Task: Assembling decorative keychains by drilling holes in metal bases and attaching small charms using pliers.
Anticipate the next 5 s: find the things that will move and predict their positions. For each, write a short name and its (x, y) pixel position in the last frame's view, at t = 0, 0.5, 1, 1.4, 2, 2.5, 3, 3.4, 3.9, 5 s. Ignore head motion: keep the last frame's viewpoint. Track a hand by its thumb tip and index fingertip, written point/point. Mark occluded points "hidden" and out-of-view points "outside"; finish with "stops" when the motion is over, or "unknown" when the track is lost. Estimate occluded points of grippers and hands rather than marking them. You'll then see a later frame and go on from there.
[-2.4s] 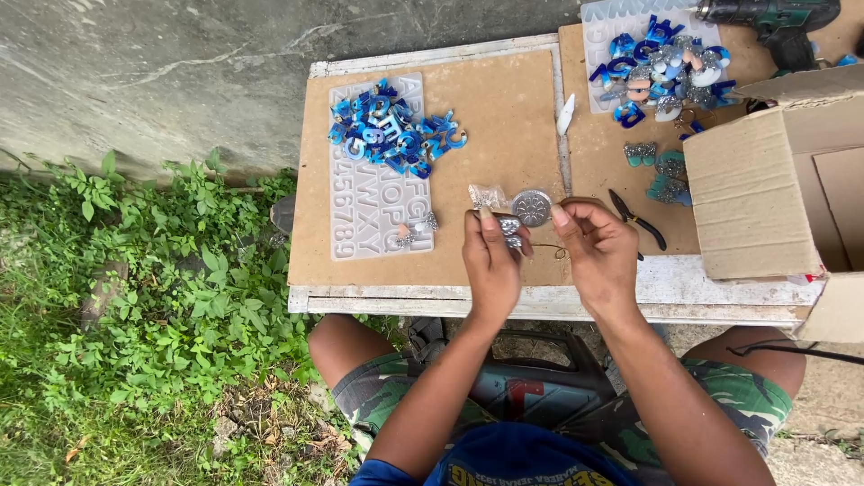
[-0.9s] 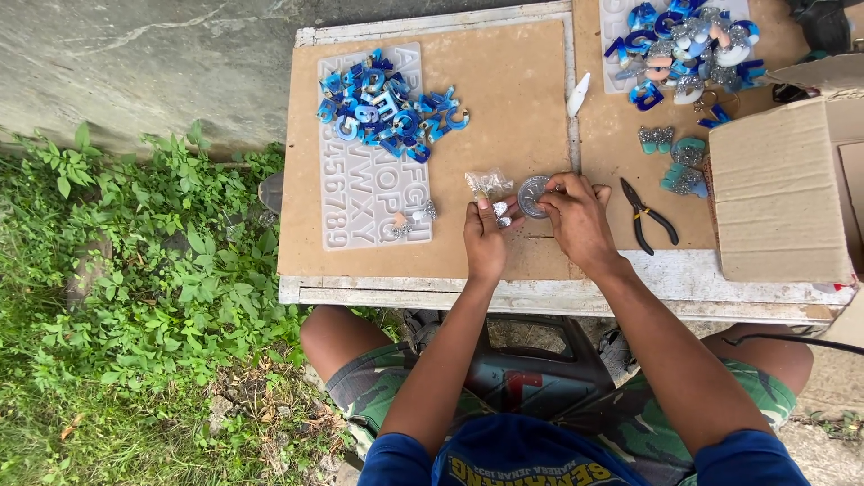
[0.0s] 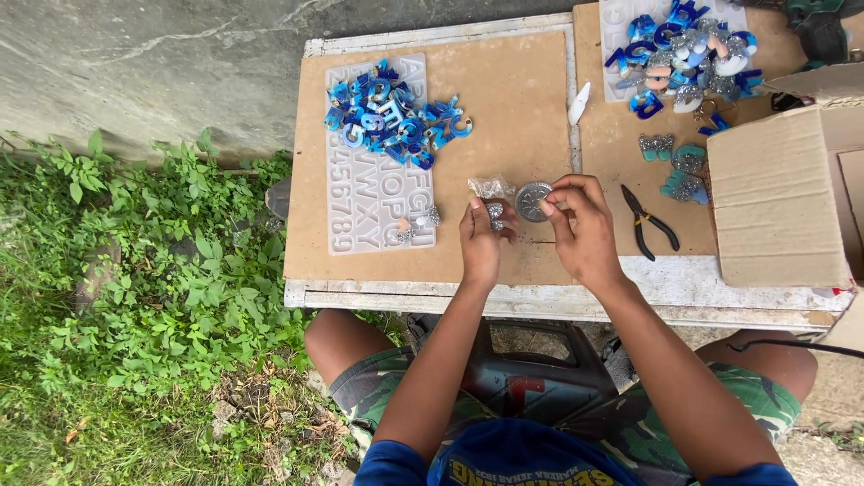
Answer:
silver glitter resin charm: (497, 217) (522, 230) (530, 235) (538, 242) (545, 244) (545, 243) (544, 243) (544, 242) (545, 242) (552, 240)
tiny metal eye screw: (543, 200) (543, 224) (549, 227) (563, 229) (562, 227) (560, 224) (559, 223) (561, 224) (562, 224) hidden
left hand: (471, 198)/(502, 204) (496, 200)/(527, 222) (506, 202)/(539, 222) (521, 212)/(550, 234) (522, 207)/(562, 228) (519, 208)/(557, 226) (517, 207)/(557, 222) (514, 209)/(555, 223) (511, 211)/(550, 224) (534, 234)/(541, 241)
right hand: (548, 201)/(549, 203) (549, 226)/(548, 234) (556, 227)/(554, 238) (568, 232)/(568, 250) (570, 231)/(570, 249) (572, 228)/(570, 242) (572, 227)/(570, 241) (574, 228)/(572, 241) (578, 224)/(573, 239) (566, 225)/(562, 242)

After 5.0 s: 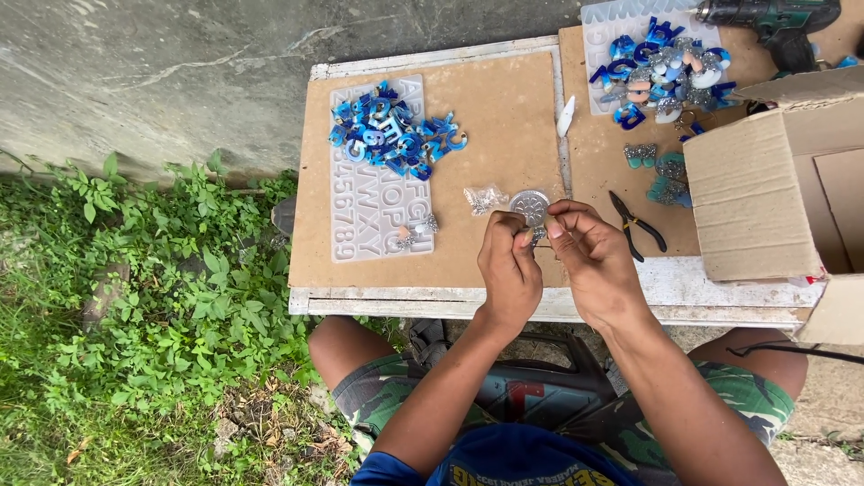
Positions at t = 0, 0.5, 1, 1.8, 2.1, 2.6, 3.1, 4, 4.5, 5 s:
silver glitter resin charm: (536, 235) (534, 241) (522, 233) (524, 232) (525, 234) (490, 227) (474, 237) (472, 239) (472, 244) (474, 247)
left hand: (518, 229)/(527, 237) (535, 248)/(529, 241) (505, 230)/(510, 233) (511, 231)/(515, 233) (510, 233)/(517, 236) (472, 209)/(494, 225) (465, 216)/(480, 226) (472, 226)/(476, 232) (474, 230)/(476, 238) (472, 225)/(478, 228)
right hand: (550, 223)/(547, 239) (543, 234)/(541, 245) (535, 224)/(528, 234) (539, 222)/(528, 227) (534, 225)/(531, 226) (560, 216)/(563, 217) (558, 182)/(558, 181) (564, 75)/(573, 68) outside (763, 84)/(796, 65)

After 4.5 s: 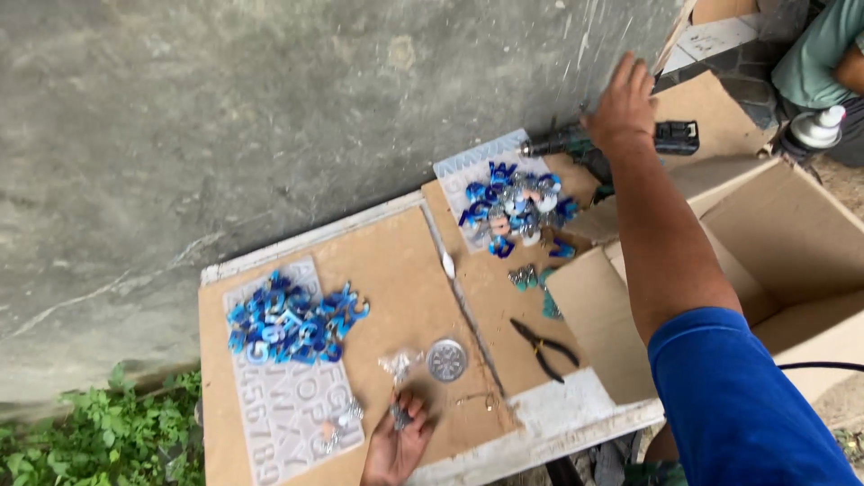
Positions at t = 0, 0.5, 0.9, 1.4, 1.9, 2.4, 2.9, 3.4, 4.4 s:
silver glitter resin charm: (398, 416) (402, 416) (401, 414) (399, 412) (398, 418) (389, 451) (403, 453) (403, 448) (396, 452)
green and black cordless drill: (583, 146) (591, 147) (592, 118) (612, 23) (543, 335) (526, 412) (547, 420) stops
left hand: (396, 399)/(401, 407) (393, 393)/(402, 391) (395, 403)/(404, 407) (393, 398)/(400, 403) (382, 399)/(397, 413) (362, 425)/(394, 436) (377, 422)/(415, 436) (377, 417)/(416, 429) (373, 434)/(396, 441)
right hand: (577, 120)/(632, 52) (592, 189)/(609, 167) (583, 143)/(608, 119) (571, 84)/(642, 27) (516, 368)/(505, 351) (529, 421)/(486, 417) (561, 434)/(518, 445) (556, 433)/(518, 443) (544, 435)/(512, 436)

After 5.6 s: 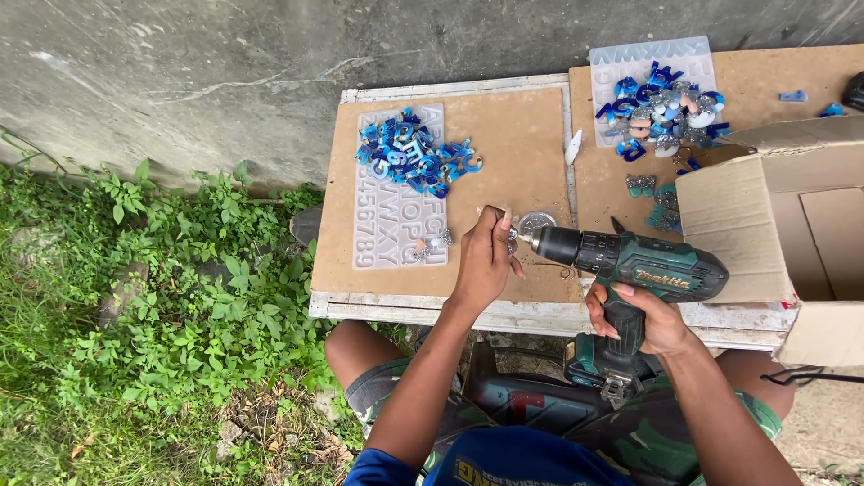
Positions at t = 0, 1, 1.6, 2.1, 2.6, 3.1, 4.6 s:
silver glitter resin charm: (512, 240) (516, 239) (513, 240) (512, 239) (495, 229) (507, 233) (515, 233)
left hand: (501, 218)/(510, 233) (507, 214)/(513, 231) (507, 214)/(512, 230) (505, 210)/(513, 230) (482, 202)/(502, 217) (490, 206)/(522, 220) (504, 209)/(518, 226)
right hand: (619, 289)/(600, 298) (623, 285)/(603, 296) (624, 284)/(606, 295) (624, 283)/(603, 295) (643, 283)/(601, 284) (643, 290)/(600, 292) (635, 292)/(592, 291)

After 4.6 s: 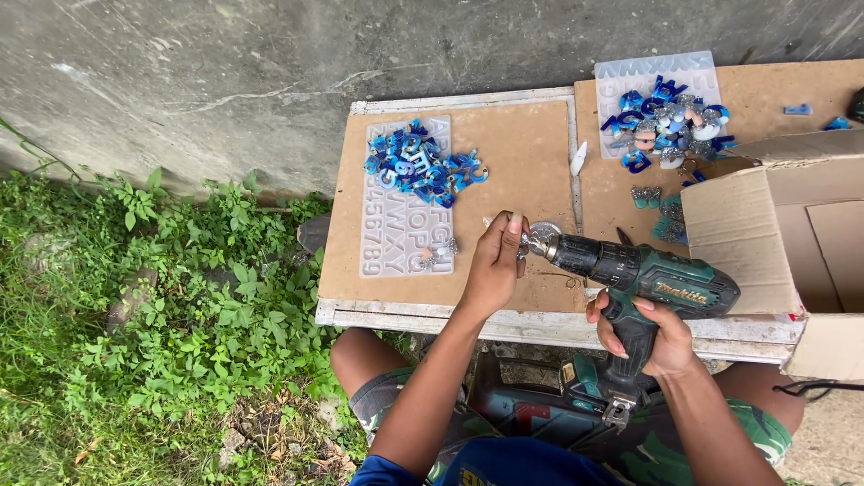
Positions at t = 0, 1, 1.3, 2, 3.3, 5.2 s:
silver glitter resin charm: (522, 243) (513, 237) (513, 237) (505, 240) (485, 263) (513, 283)
green and black cordless drill: (640, 294) (642, 294) (642, 294) (668, 297) (649, 251) (800, 108)
left hand: (513, 220)/(526, 237) (524, 223)/(524, 236) (524, 222)/(523, 236) (492, 210)/(512, 229) (497, 260)/(487, 250) (518, 285)/(514, 275)
right hand: (643, 304)/(599, 302) (636, 303)/(607, 307) (636, 302)/(609, 309) (670, 309)/(631, 316) (629, 255)/(624, 233) (779, 102)/(831, 123)

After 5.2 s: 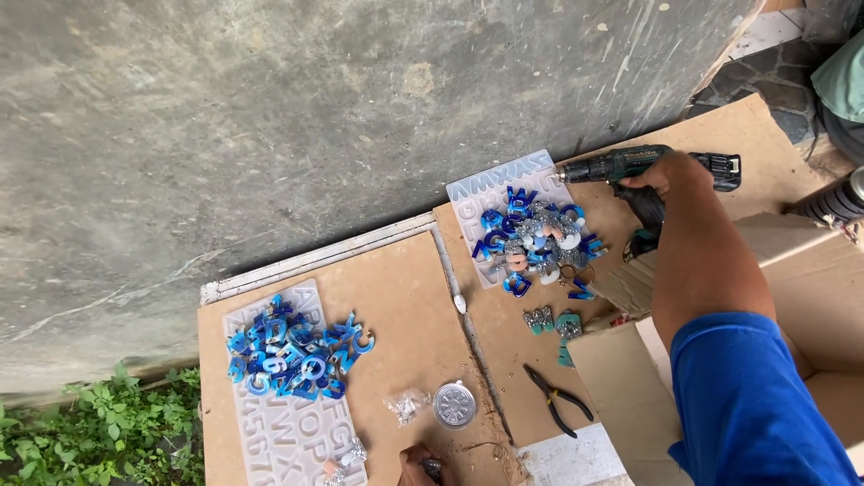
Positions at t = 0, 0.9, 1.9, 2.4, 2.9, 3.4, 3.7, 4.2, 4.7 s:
silver glitter resin charm: (432, 468) (411, 465) (395, 465) (397, 466) (392, 473) outside outside outside outside
green and black cordless drill: (635, 178) (612, 267) stops
tiny metal eye screw: hidden hidden hidden (448, 360) (456, 426) (452, 451) (444, 461) (434, 474) (437, 468)
left hand: (439, 465)/(429, 460) (431, 466)/(406, 449) (408, 461)/(394, 447) (407, 460)/(393, 448) (412, 466)/(391, 457) (446, 485)/(443, 477) outside outside outside/(416, 474)
right hand: (615, 185)/(665, 190) (477, 444)/(471, 437) (463, 368)/(467, 373) (457, 365)/(450, 362) (467, 412)/(463, 423) (455, 454)/(449, 450) (451, 467)/(447, 466) (442, 472)/(441, 469) (447, 462)/(445, 468)

